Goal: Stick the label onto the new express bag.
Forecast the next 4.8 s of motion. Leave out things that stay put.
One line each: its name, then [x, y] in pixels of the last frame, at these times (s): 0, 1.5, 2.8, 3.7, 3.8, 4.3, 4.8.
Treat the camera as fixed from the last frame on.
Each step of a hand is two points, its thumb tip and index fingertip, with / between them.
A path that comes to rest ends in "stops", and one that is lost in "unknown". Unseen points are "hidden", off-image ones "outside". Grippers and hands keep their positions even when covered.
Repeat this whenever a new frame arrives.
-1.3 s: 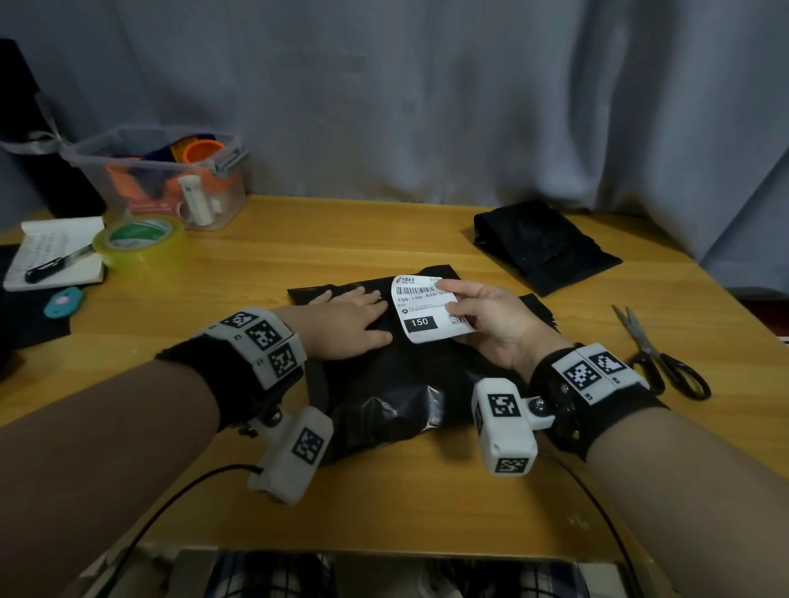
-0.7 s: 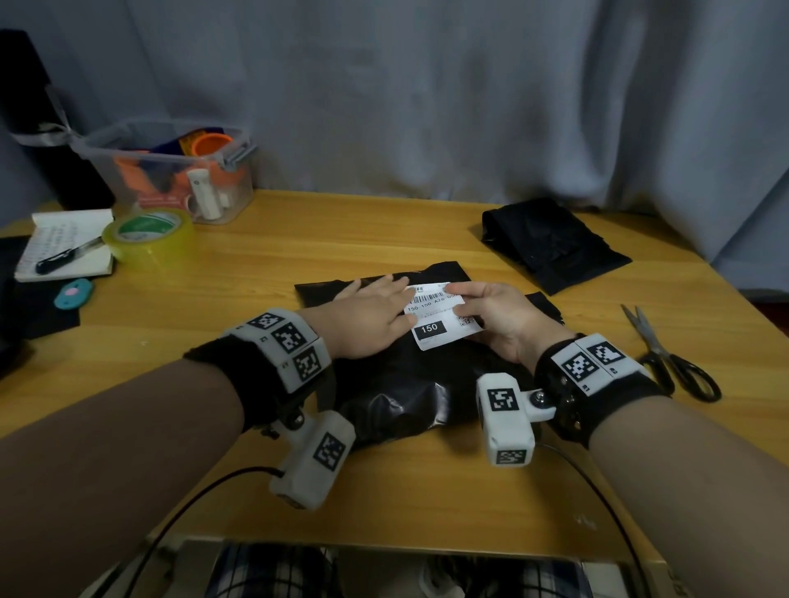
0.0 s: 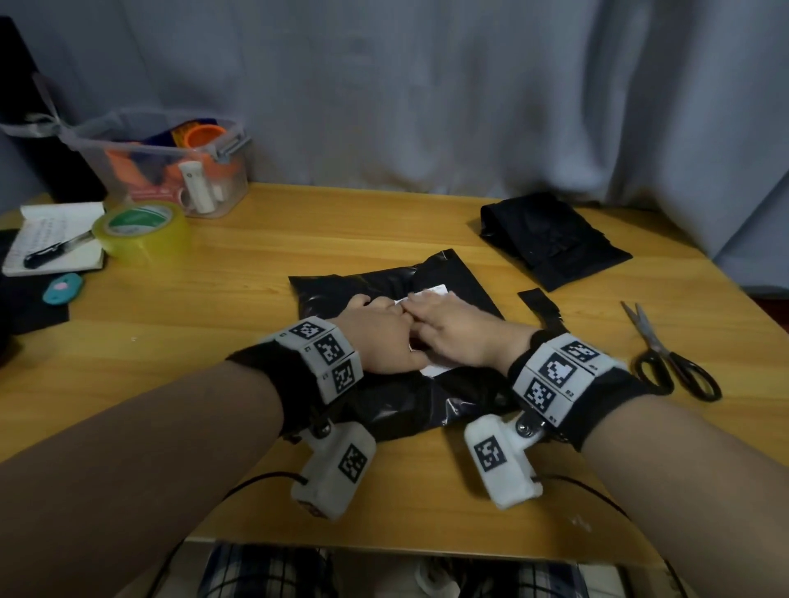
white shipping label: [429, 328] [432, 339] [419, 340] [419, 349] stops
flat sealed black express bag: [401, 345] [407, 345] [389, 355] [400, 354] [400, 354] [393, 355] [385, 355]
left hand: [431, 352]/[417, 317] [430, 384]/[408, 304] [393, 407]/[382, 306] [416, 394]/[408, 309] [416, 398]/[408, 311] [399, 377]/[405, 309] [377, 341]/[381, 305]
right hand: [414, 321]/[404, 294] [460, 385]/[450, 318] [392, 357]/[393, 329] [426, 354]/[429, 314] [436, 359]/[443, 317] [421, 388]/[429, 323] [389, 353]/[394, 322]

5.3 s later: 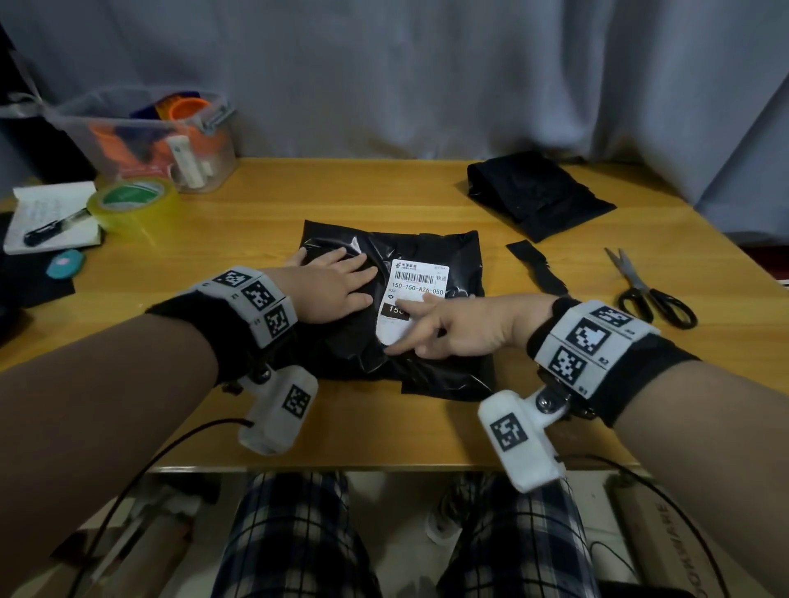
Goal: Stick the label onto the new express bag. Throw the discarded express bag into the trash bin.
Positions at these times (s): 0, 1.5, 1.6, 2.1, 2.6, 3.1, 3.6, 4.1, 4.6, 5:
white shipping label: [412, 300] [376, 274] [376, 274] [367, 277] [376, 275] [376, 234] [371, 226] stops
flat sealed black express bag: [386, 308] [358, 291] [358, 290] [354, 287] [358, 284] [354, 248] [347, 238] stops
narrow black plastic strip: [539, 269] [539, 269] [539, 269] [539, 269] [539, 269] [546, 279] [554, 289] [518, 260] [474, 195] [446, 181]
left hand: [372, 294]/[374, 266] [371, 309]/[364, 245] [375, 301]/[364, 246] [355, 279]/[342, 293] [370, 302]/[362, 257] [374, 260]/[358, 219] [443, 239]/[445, 233] [560, 257]/[537, 200] [478, 169]/[490, 170] [451, 157]/[460, 157]
right hand: [413, 347]/[381, 344] [408, 296]/[418, 245] [384, 268]/[395, 229] [367, 275]/[360, 246] [374, 316]/[379, 249] [411, 231]/[415, 216] [566, 321]/[537, 268] [524, 236]/[526, 236] [501, 216]/[524, 168] [544, 209]/[549, 219]

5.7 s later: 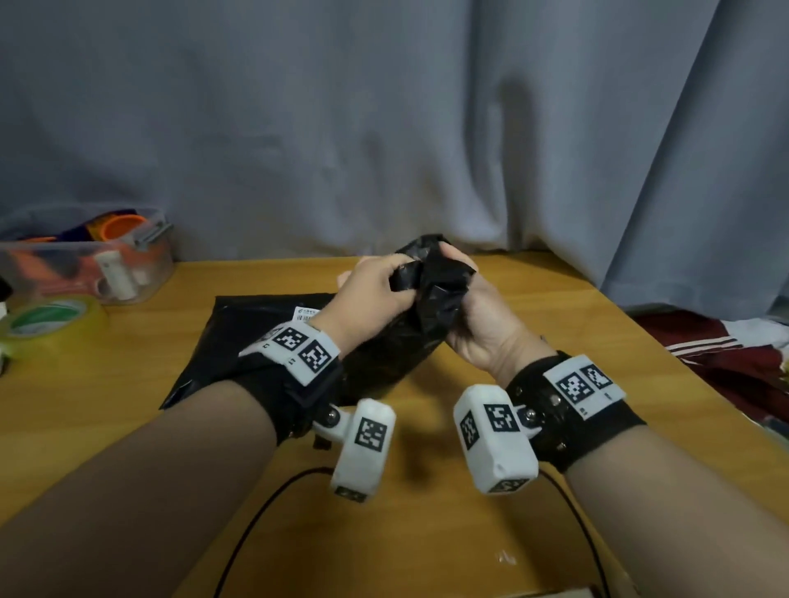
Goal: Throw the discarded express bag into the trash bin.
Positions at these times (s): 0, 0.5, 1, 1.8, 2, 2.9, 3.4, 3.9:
cut-open black express bag: [425, 302] [435, 324] [409, 304] [527, 368] [640, 473] outside outside outside
left hand: [430, 290]/[433, 279] [402, 296]/[388, 260] [383, 304]/[363, 267] [524, 410]/[524, 375] [629, 488]/[630, 471] outside outside outside
right hand: [427, 273]/[423, 251] [455, 283]/[463, 266] [453, 325]/[431, 319] [542, 343]/[543, 377] [651, 465]/[693, 463] outside outside outside

